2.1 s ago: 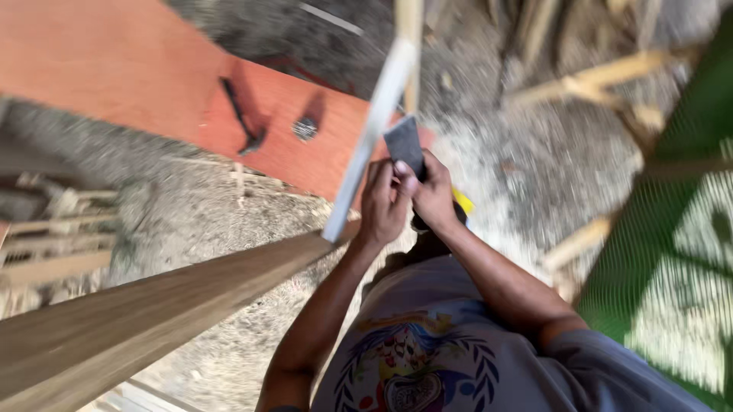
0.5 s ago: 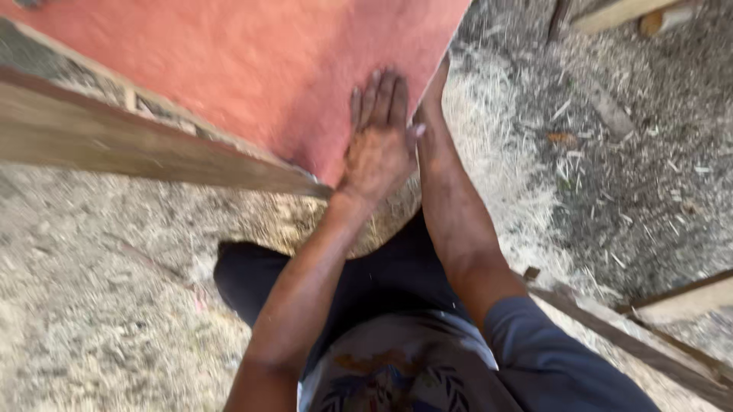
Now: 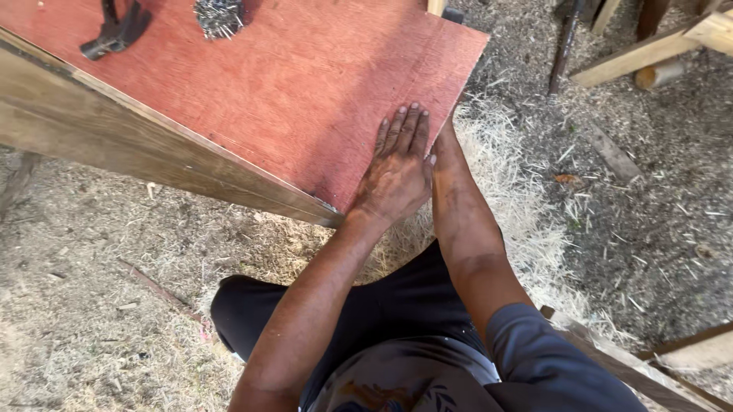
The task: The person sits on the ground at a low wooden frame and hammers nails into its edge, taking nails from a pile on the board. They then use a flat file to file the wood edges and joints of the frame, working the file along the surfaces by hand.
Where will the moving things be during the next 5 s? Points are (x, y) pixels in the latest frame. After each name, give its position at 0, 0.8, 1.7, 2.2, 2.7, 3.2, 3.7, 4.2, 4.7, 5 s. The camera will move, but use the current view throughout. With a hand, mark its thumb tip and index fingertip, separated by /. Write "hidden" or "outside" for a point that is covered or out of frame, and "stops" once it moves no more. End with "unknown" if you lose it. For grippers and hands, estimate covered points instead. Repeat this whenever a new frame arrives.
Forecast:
left hand: (430, 162)/(420, 111) (428, 157)/(420, 114) (422, 145)/(429, 97) (428, 149)/(430, 109) (417, 154)/(426, 119) (420, 148)/(432, 114) (423, 147)/(441, 111) (430, 149)/(438, 107) (422, 156)/(427, 119) (420, 154)/(426, 120)
right hand: (460, 41)/(419, 23) (447, 107)/(419, 77) (362, 203)/(366, 205) (455, 67)/(439, 77) (476, 47)/(446, 37) (457, 84)/(423, 66) (348, 194)/(365, 183) (371, 190)/(382, 173) (457, 61)/(435, 62) (473, 46)/(447, 38)

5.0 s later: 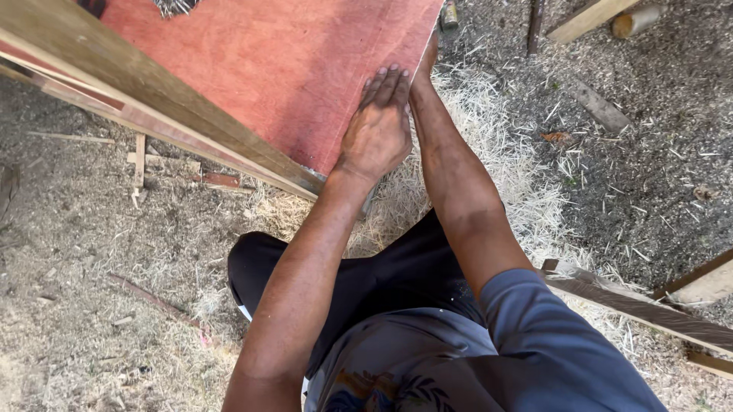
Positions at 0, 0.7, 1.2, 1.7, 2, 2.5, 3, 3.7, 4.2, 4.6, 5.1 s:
flat steel file with black handle: (373, 225) (370, 228) (385, 222) (407, 182) (390, 212) (394, 191) (378, 160) (376, 157) (374, 139) (408, 101) (402, 97)
left hand: (398, 109)/(401, 72) (405, 105)/(412, 57) (405, 112)/(412, 72) (388, 195)/(382, 206) (368, 185)/(383, 191) (316, 191)/(290, 185) (342, 195)/(280, 148) (356, 171)/(282, 154) (356, 168)/(285, 155) (334, 181)/(275, 163) (341, 180)/(279, 160)
right hand: outside (335, 168)/(343, 158) (356, 161)/(365, 160) (399, 125)/(400, 155) (362, 191)/(366, 191) (361, 195)/(380, 191) (336, 183)/(336, 151) (338, 187)/(333, 150) (334, 181)/(319, 145) (352, 117)/(351, 88) (397, 0)/outside

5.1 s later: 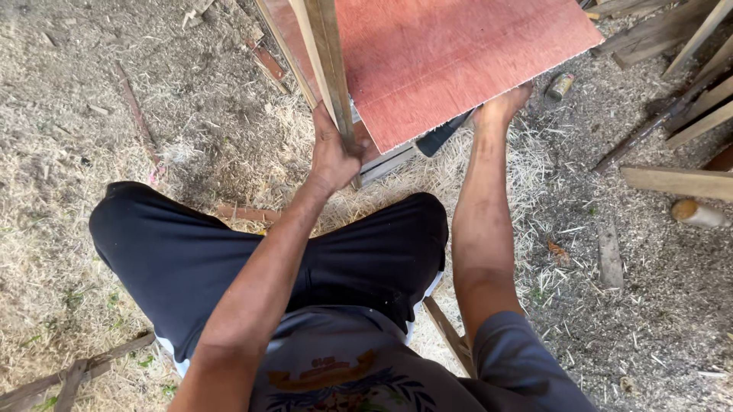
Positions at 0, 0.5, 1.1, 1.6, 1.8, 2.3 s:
flat steel file with black handle: (467, 113) (475, 109) (438, 134) (381, 187) (437, 150) (472, 116)
right hand: (532, 26)/(527, 16) (578, 16)/outside (508, 50)/(508, 36) (397, 112)/(386, 131) (485, 76)/(472, 75) (576, 15)/outside

